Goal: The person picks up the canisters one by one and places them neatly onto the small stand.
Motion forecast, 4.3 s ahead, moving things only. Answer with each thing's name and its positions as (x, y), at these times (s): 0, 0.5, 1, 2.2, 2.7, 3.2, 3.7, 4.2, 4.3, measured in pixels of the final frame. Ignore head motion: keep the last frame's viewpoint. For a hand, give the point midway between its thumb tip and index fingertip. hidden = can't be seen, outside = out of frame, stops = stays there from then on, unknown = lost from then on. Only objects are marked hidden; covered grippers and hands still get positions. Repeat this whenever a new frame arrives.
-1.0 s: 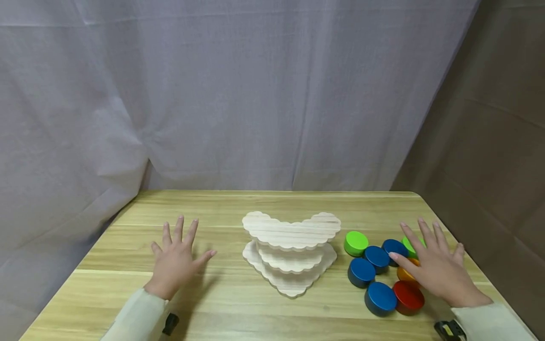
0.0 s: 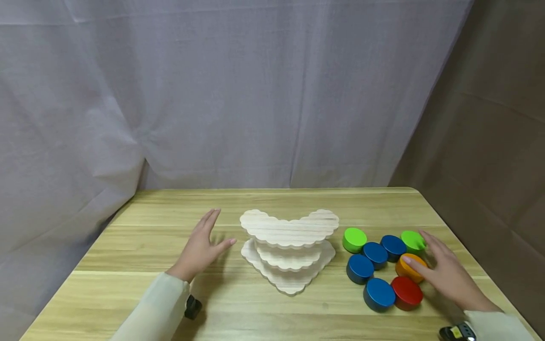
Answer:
orange canister: (410, 268) (410, 268) (410, 268) (411, 267) (415, 267) (412, 252) (386, 233) (350, 224) (344, 222)
left hand: (237, 223) (244, 220) (252, 220) (257, 218) stops
right hand: (419, 241) (425, 250) (422, 255) (413, 262) (415, 264) (413, 249) (387, 230) (353, 222) (347, 221)

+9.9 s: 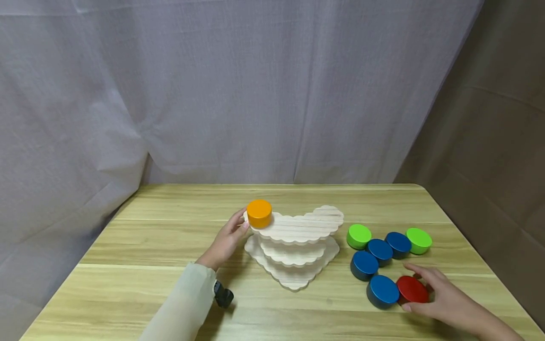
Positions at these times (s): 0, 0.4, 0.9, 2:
red canister: (411, 292) (412, 292) (414, 286) (360, 239)
right hand: (412, 282) (413, 286) (415, 282) (360, 237)

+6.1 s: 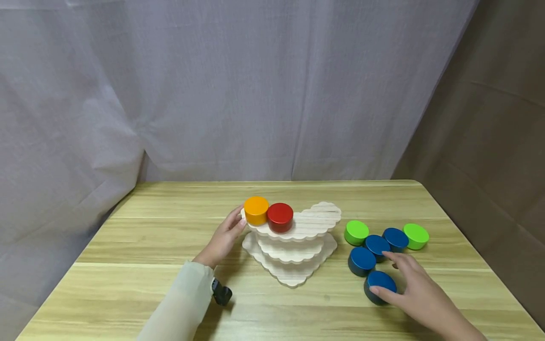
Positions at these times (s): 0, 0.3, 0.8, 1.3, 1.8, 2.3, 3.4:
blue canister: (380, 287) (380, 287) (380, 287) (380, 286) (382, 278) (366, 252) (318, 219)
right hand: (384, 267) (388, 274) (385, 280) (382, 283) (380, 272) (366, 248) (320, 218)

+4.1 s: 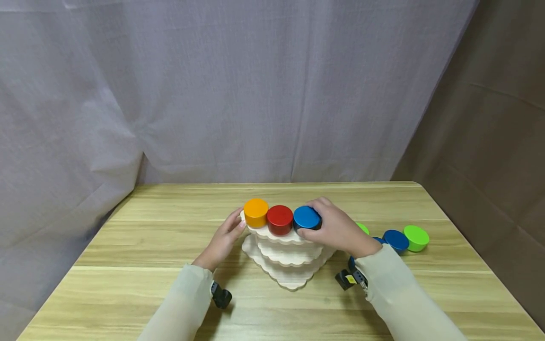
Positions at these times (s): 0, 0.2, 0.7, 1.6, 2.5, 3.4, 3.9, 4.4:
right hand: (309, 218) (308, 217) (316, 216) (359, 237) (394, 243) (422, 234) stops

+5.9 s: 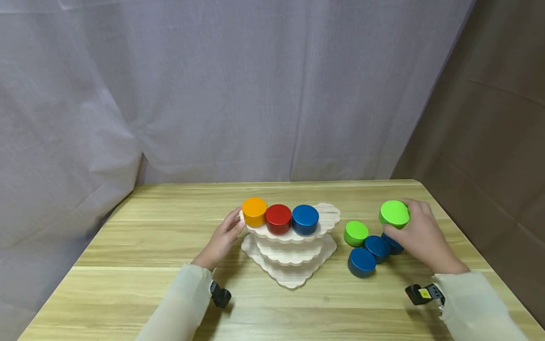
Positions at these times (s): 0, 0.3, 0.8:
green canister: (394, 215) (374, 213) (350, 209)
right hand: (400, 213) (381, 211) (358, 208)

